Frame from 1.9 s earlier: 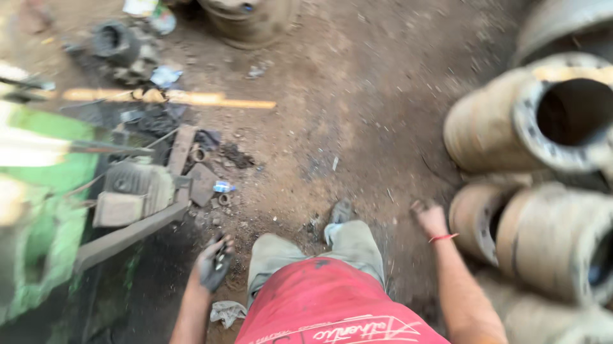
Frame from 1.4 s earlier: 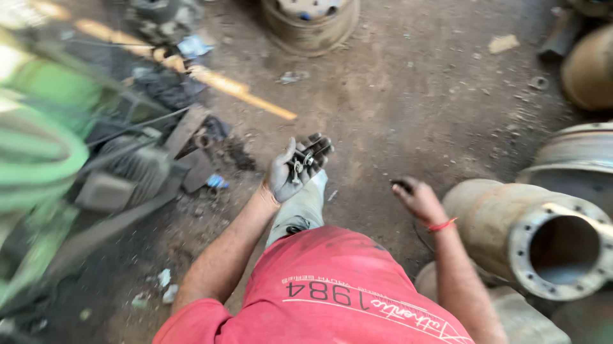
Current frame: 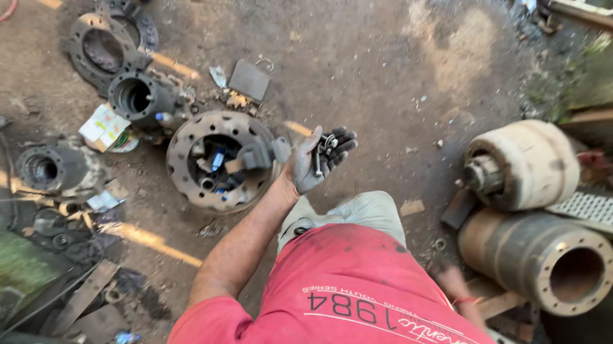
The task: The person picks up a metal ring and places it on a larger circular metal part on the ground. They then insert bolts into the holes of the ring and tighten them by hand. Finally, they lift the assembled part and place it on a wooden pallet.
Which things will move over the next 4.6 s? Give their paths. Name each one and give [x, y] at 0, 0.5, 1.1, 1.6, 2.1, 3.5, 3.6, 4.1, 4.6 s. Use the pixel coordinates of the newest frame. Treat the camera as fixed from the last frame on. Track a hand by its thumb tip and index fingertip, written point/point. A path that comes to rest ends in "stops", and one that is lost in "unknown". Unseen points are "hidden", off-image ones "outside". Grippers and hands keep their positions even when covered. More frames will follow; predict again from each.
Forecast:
handful of bolts and washers: [325, 150] [339, 50] outside outside outside outside outside outside outside
left hand: [315, 128]/[341, 130] [320, 31]/[340, 17] outside outside outside outside outside outside outside
right hand: [417, 226]/[418, 225] [480, 64]/[484, 66] outside outside outside outside outside outside outside

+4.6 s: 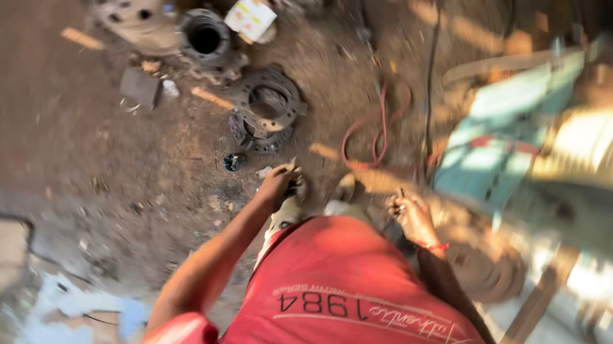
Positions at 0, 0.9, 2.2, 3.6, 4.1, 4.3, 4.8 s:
handful of bolts and washers: [294, 180] [247, 181] hidden hidden hidden hidden hidden
short steel bolt: [400, 196] [240, 155] [271, 68] [276, 64] [282, 54] stops
left hand: [296, 170]/[300, 170] [249, 170]/[257, 174] [268, 133]/[259, 130] [266, 134]/[263, 133] [266, 135]/[263, 136] [263, 130]/[257, 138] [261, 134]/[259, 141]
right hand: [399, 199]/[397, 190] [242, 158]/[241, 157] [272, 70]/[271, 68] [273, 68]/[277, 64] [279, 59]/[285, 57] stops

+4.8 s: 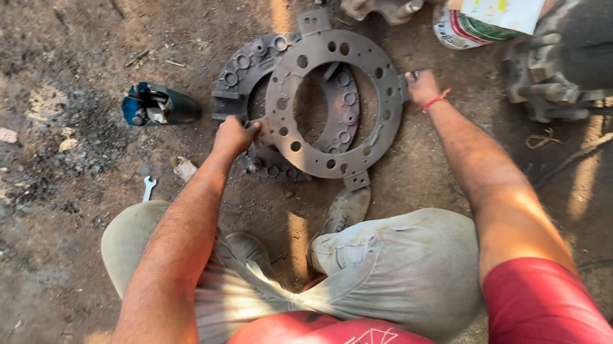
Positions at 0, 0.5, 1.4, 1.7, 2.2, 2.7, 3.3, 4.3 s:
metal ring with holes and four tabs: [334, 103] [340, 104] [345, 104] [346, 107] [340, 99] [337, 102] [333, 103] [331, 104]
short steel bolt: [415, 75] [422, 71] [420, 73] [418, 76] [412, 75] [384, 69] [362, 61] [345, 63]
left hand: [259, 125]/[244, 127] [245, 129]/[244, 127] [262, 166]/[259, 162] [266, 168]/[265, 168] [257, 172]/[256, 170] [259, 171]/[253, 169] [256, 166]/[250, 164] [259, 164]/[256, 168]
right hand: [405, 72]/[412, 81] [404, 66]/[419, 81] [404, 73]/[425, 80] [403, 78]/[424, 82] [403, 78]/[419, 81] [375, 73]/[386, 77] [349, 64]/[358, 63] [332, 66]/[337, 62]

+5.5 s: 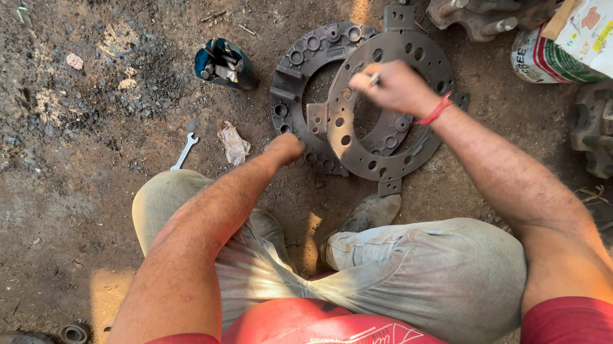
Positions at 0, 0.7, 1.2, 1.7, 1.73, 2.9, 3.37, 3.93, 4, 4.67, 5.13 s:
metal ring with holes and four tabs: [391, 105] [391, 105] [391, 105] [391, 105] [391, 105] [391, 105] [391, 105] [382, 108] [382, 109] [352, 104] [351, 94]
short steel bolt: [374, 79] hidden hidden hidden hidden hidden [426, 56] [477, 102] [472, 106] [450, 90] [454, 84]
left hand: [301, 147]/[296, 151] [298, 152]/[296, 152] [299, 154]/[298, 151] [305, 151]/[302, 150] [304, 149]/[302, 149] [212, 66]/[190, 69] [295, 118]/[278, 114] [300, 120]/[295, 125] [302, 119]/[297, 126] [270, 119]/[258, 122] [268, 111]/[254, 113]
right hand: [351, 89]/[362, 91] [325, 149]/[325, 144] [324, 157]/[325, 153] [326, 153]/[324, 148] [326, 153]/[324, 148] [325, 149]/[325, 144] [409, 50]/[408, 51] [469, 93]/[466, 112] [467, 96]/[466, 116] [440, 85]/[438, 93] [442, 79]/[444, 92]

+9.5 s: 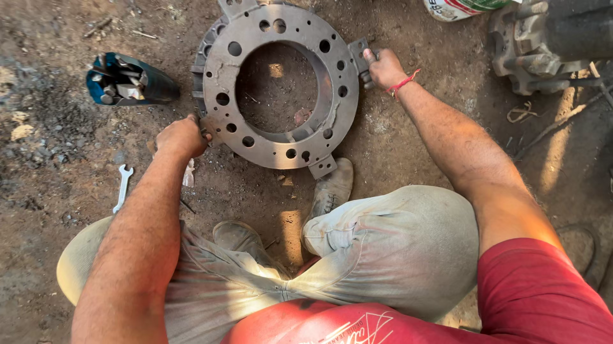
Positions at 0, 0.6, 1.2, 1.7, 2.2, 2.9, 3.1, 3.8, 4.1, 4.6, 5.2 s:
metal ring with holes and four tabs: [282, 87] [265, 77] [265, 77] [265, 81] [265, 83] [277, 82] stops
short steel bolt: [376, 55] hidden hidden hidden hidden outside [344, 1] [336, 28] [335, 28] [346, 32] [386, 88]
blue tool container: [129, 81] [129, 81] [129, 81] [129, 81] [129, 81] [136, 83] [127, 82] [143, 81] [134, 95] [48, 58] [34, 43]
long steel rod: hidden hidden hidden hidden hidden hidden hidden hidden [128, 77] [20, 40] outside
left hand: [211, 138]/[191, 124] [220, 157]/[210, 163] [222, 159]/[210, 163] [232, 155]/[221, 153] [236, 160]/[224, 165] [155, 102]/[145, 117] [128, 99]/[117, 124] [114, 95]/[106, 97] [99, 105]/[105, 122] [42, 73]/[67, 92] [20, 57]/[48, 66]
right hand: [364, 54]/[364, 63] outside outside [323, 2]/[331, 18] outside outside/[333, 5] outside/[328, 13] [317, 34]/[322, 45] [314, 35]/[321, 42] [325, 33]/[335, 46] [373, 82]/[375, 91]

